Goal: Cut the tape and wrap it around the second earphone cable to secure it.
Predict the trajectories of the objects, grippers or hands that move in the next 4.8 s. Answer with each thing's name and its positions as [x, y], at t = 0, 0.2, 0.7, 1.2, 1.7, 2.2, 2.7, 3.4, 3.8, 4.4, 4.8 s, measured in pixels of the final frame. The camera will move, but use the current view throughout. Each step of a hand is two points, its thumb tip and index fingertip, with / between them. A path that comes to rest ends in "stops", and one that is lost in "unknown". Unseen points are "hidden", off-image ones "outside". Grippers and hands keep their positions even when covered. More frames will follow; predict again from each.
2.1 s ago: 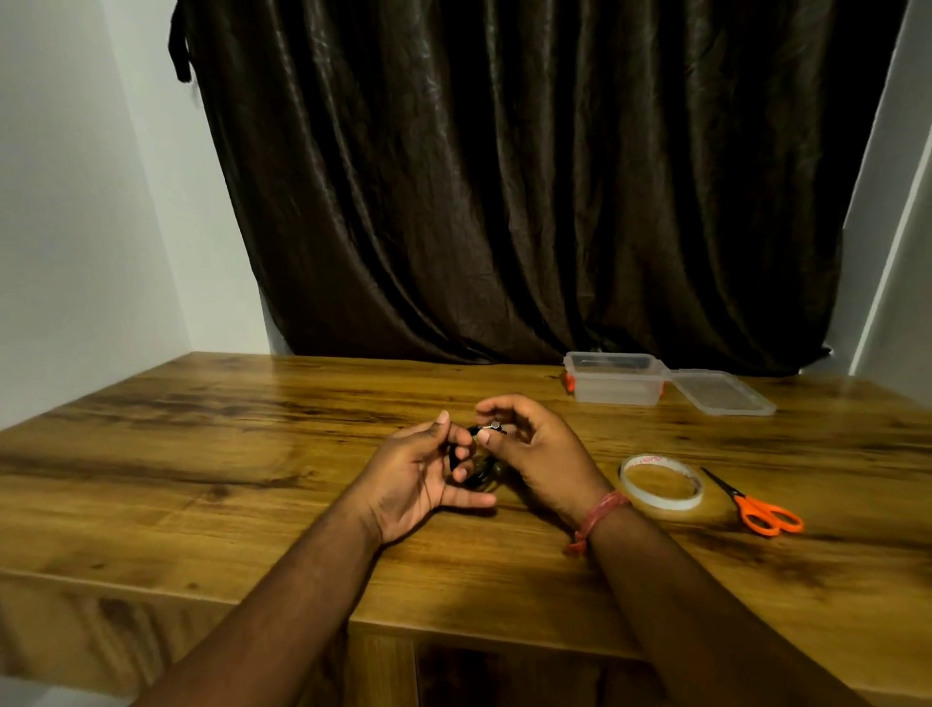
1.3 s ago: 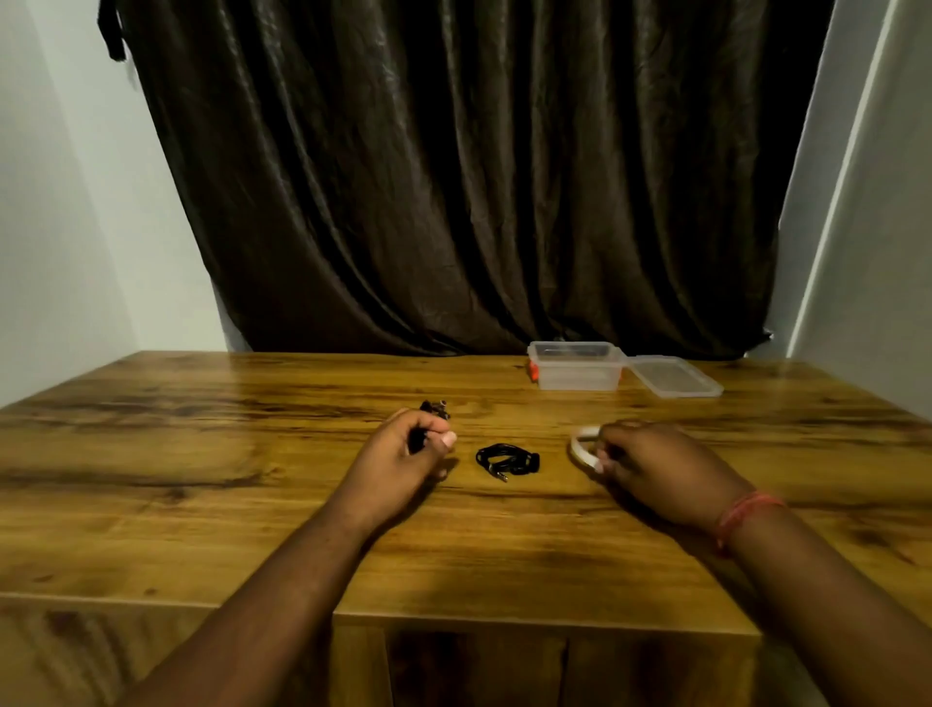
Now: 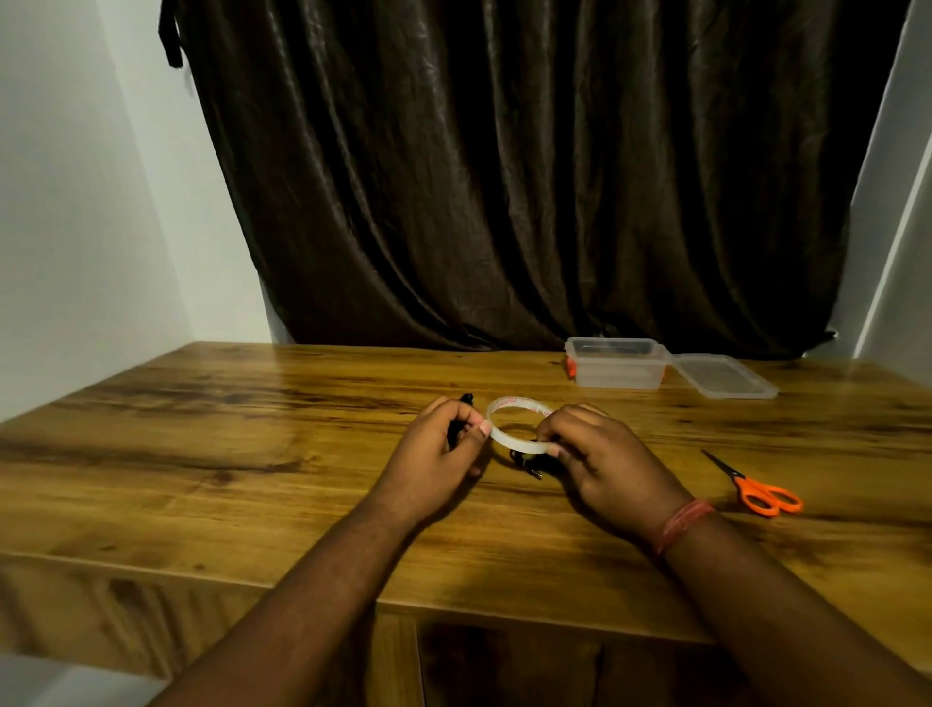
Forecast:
coiled black earphones with silver earbuds: [459, 418] [458, 417] [457, 414] [481, 423] [471, 418] [455, 409] [459, 407] [449, 404] stops
roll of clear tape: [521, 424] [523, 423] [523, 419] [525, 425] [530, 422] [527, 416] [523, 425] [507, 436] stops
orange-handled scissors: [751, 487] [751, 487] [751, 487] [751, 487] [751, 487] [751, 487] [751, 487] [746, 487] [743, 487] [731, 494] [693, 466]
left hand: [485, 421]/[487, 426] [487, 421]/[487, 424] [485, 418]/[486, 427] [475, 418]/[484, 423] [462, 408]/[475, 411] [443, 397]/[456, 396] [436, 389]/[445, 397] stops
right hand: [546, 445]/[537, 447] [548, 442]/[541, 446] [545, 442]/[527, 434] [541, 428]/[545, 446] [547, 421]/[550, 445] [555, 420]/[547, 437] [552, 419]/[541, 453] [612, 429]/[607, 417] [745, 492]/[776, 497] [747, 493]/[765, 496] [702, 482]/[715, 485]

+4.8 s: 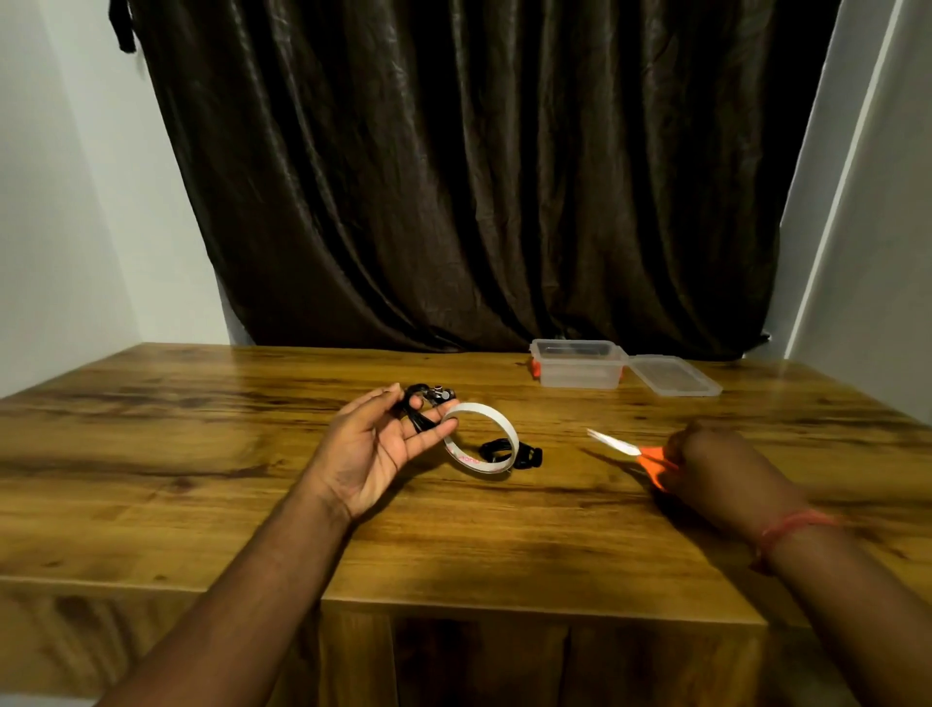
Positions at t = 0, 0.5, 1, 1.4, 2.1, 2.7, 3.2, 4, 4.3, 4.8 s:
coiled black earphones with silver earbuds: [422, 405] [424, 403] [427, 403] [429, 404] [424, 402] [423, 403] [425, 403] [432, 407] [434, 413] [434, 424]
roll of clear tape: [481, 437] [478, 436] [480, 436] [481, 438] [477, 435] [466, 449] [468, 449] [474, 457] [573, 447] [633, 456]
orange-handled scissors: [650, 458] [434, 475] [436, 454] [437, 452] [442, 456] [636, 467] [704, 471] [721, 480] stops
left hand: [407, 391]/[415, 395] [407, 390]/[416, 398] [409, 390]/[416, 394] [411, 391]/[417, 393] [407, 388]/[416, 395] [407, 389]/[415, 399] [410, 389]/[418, 398] [414, 393]/[422, 403] [413, 394]/[420, 404] [420, 401]/[428, 410]
right hand: [657, 473]/[668, 475] [423, 473]/[401, 531] [429, 455]/[400, 507] [428, 456]/[404, 503] [432, 462]/[424, 505] [641, 485]/[668, 499] [693, 467]/[721, 480] [482, 462]/[471, 450] [593, 464]/[574, 452] [633, 466]/[614, 453]

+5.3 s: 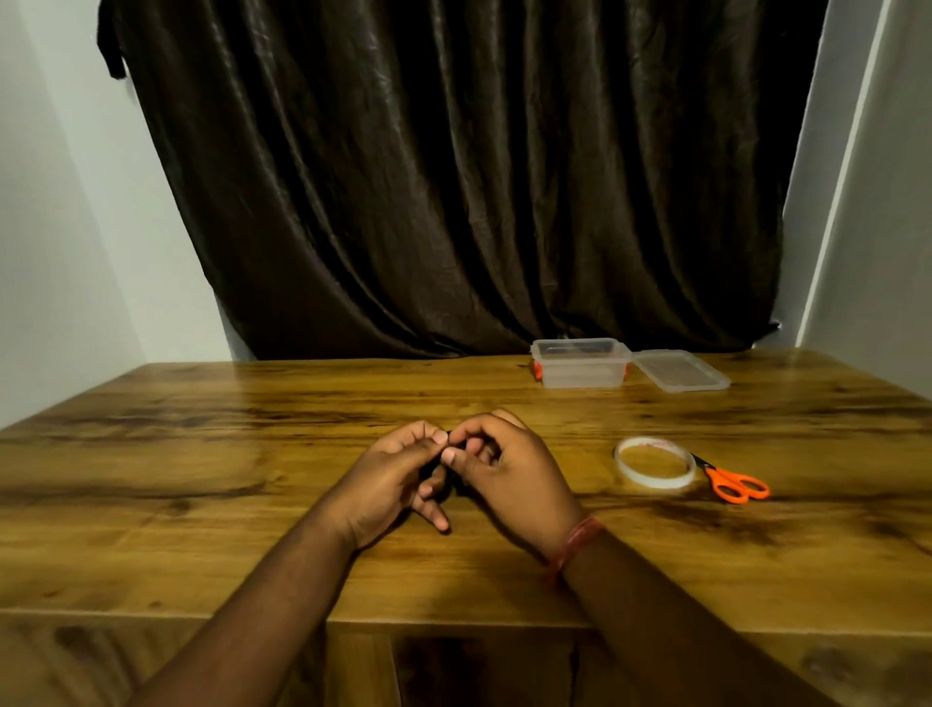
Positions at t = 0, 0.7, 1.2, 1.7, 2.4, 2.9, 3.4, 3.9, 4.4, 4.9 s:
coiled black earphones with silver earbuds: [443, 461] [465, 469] [465, 471] [483, 468] [476, 465] [477, 467] [487, 482] [488, 489] [487, 490] [476, 473]
left hand: [453, 441]/[451, 449] [455, 450]/[456, 462] [460, 451]/[456, 464] [472, 463]/[479, 475] [467, 458]/[481, 446] [471, 455]/[477, 450] [476, 460]/[475, 459] [475, 465]/[477, 467] [473, 462]/[475, 466] [464, 452]/[467, 458]
right hand: [448, 454]/[451, 449] [468, 456]/[473, 449] [476, 460]/[473, 460] [497, 439]/[497, 442] [491, 442]/[490, 450] [497, 442]/[493, 450] [496, 446]/[475, 447] [498, 451]/[477, 456] [497, 457]/[479, 461] [470, 465]/[463, 446]

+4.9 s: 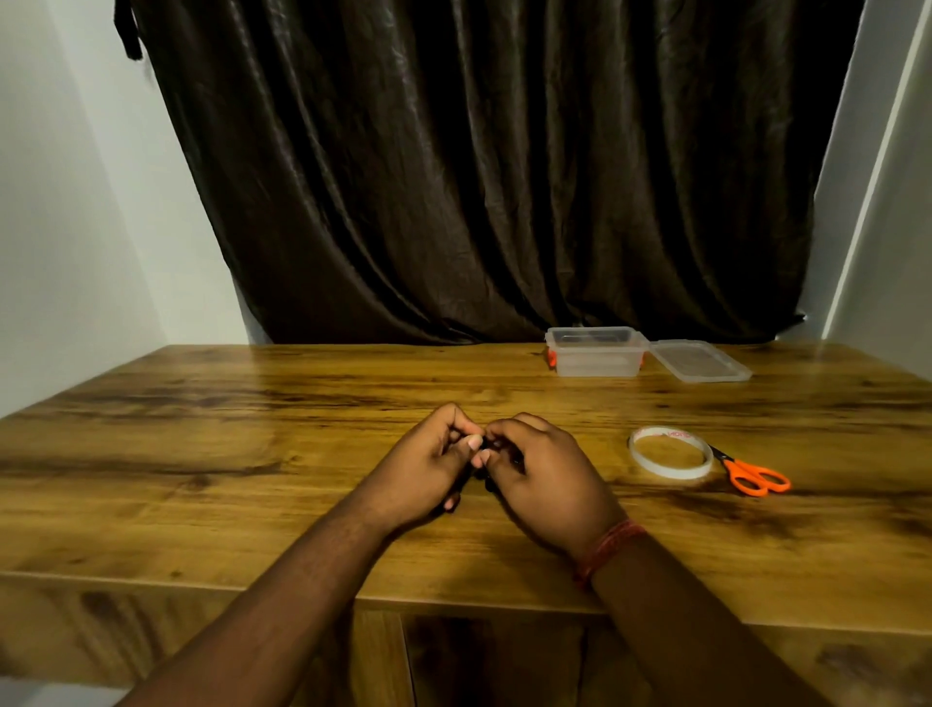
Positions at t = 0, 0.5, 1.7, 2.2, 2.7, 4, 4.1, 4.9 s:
coiled black earphones with silver earbuds: [488, 456] [490, 452] [496, 454] [494, 460] [483, 459] [493, 437] stops
left hand: [476, 436]/[479, 442] [476, 426]/[481, 426] [490, 444]/[490, 454] [488, 439]/[494, 459] [481, 430]/[485, 455] [482, 430]/[483, 435] [487, 436]/[491, 436] [486, 435]/[490, 424]
right hand: [481, 449]/[475, 430] [486, 457]/[477, 432] [501, 444]/[489, 429] [500, 441]/[490, 432] [492, 437]/[489, 438] [492, 442]/[483, 414] [494, 442]/[485, 420] [493, 439]/[498, 418]

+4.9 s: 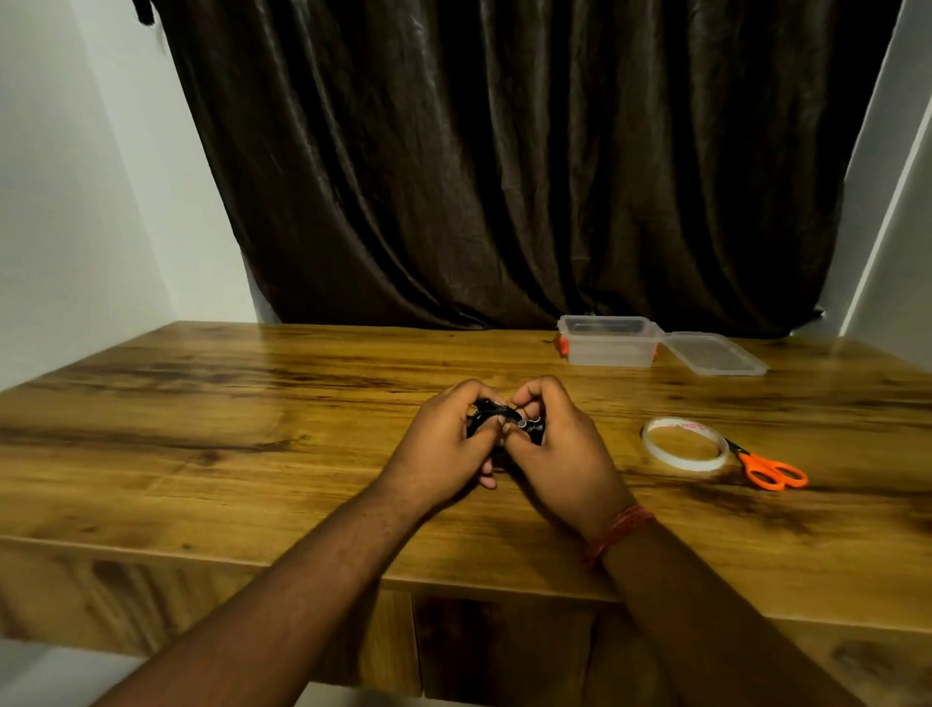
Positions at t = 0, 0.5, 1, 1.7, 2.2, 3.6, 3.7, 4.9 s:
coiled black earphones with silver earbuds: [505, 424] [509, 434] [514, 436] [520, 430] [518, 435] [519, 435] [518, 433] [463, 432]
left hand: [500, 419]/[505, 408] [502, 403]/[507, 401] [500, 407]/[510, 373] [496, 404]/[494, 375] [510, 423]/[517, 403] [498, 427]/[498, 423] [501, 423]/[494, 419] [435, 414]/[436, 426]
right hand: [508, 424]/[513, 402] [506, 426]/[512, 401] [507, 421]/[513, 395] [509, 416]/[512, 401] [519, 415]/[520, 410] [512, 412]/[510, 396] [509, 411]/[513, 387] [599, 411]/[591, 394]

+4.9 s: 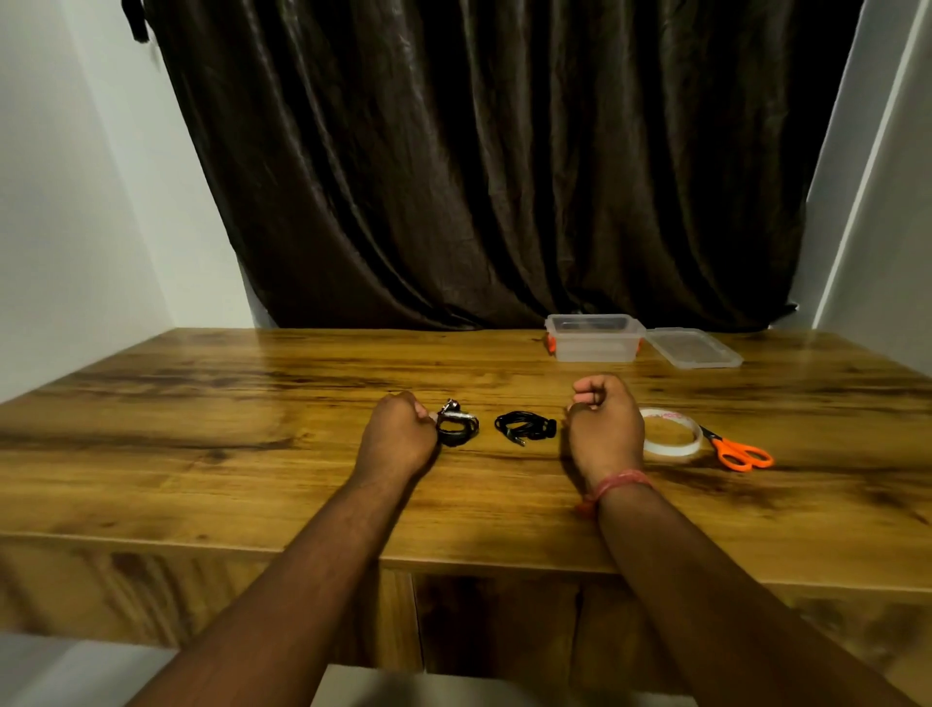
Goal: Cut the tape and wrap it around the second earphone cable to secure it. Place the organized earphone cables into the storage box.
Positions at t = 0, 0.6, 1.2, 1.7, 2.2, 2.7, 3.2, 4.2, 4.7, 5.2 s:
coiled black earphones with silver earbuds: [456, 426] [456, 426] [456, 426] [456, 426] [456, 426] [456, 426] [458, 426] [491, 389] [572, 311] [578, 333]
coiled black earphone cable: [524, 427] [524, 427] [524, 427] [524, 427] [524, 427] [524, 427] [515, 427] [559, 365] [636, 302] [606, 320]
left hand: [430, 410]/[431, 422] [440, 418]/[429, 421] [427, 393]/[426, 408] [424, 383]/[404, 339] [437, 334]/[420, 297] [440, 413]/[436, 417] [448, 416]/[436, 421] [484, 371]/[474, 377] [563, 297]/[547, 297] [564, 314]/[560, 313]
right hand: [582, 403]/[574, 387] [580, 400]/[571, 390] [574, 403]/[566, 390] [566, 389]/[578, 347] [539, 331]/[553, 307] [537, 395]/[546, 382] [530, 417]/[537, 409] [566, 359]/[571, 355] [650, 298]/[644, 297] [622, 313]/[619, 319]

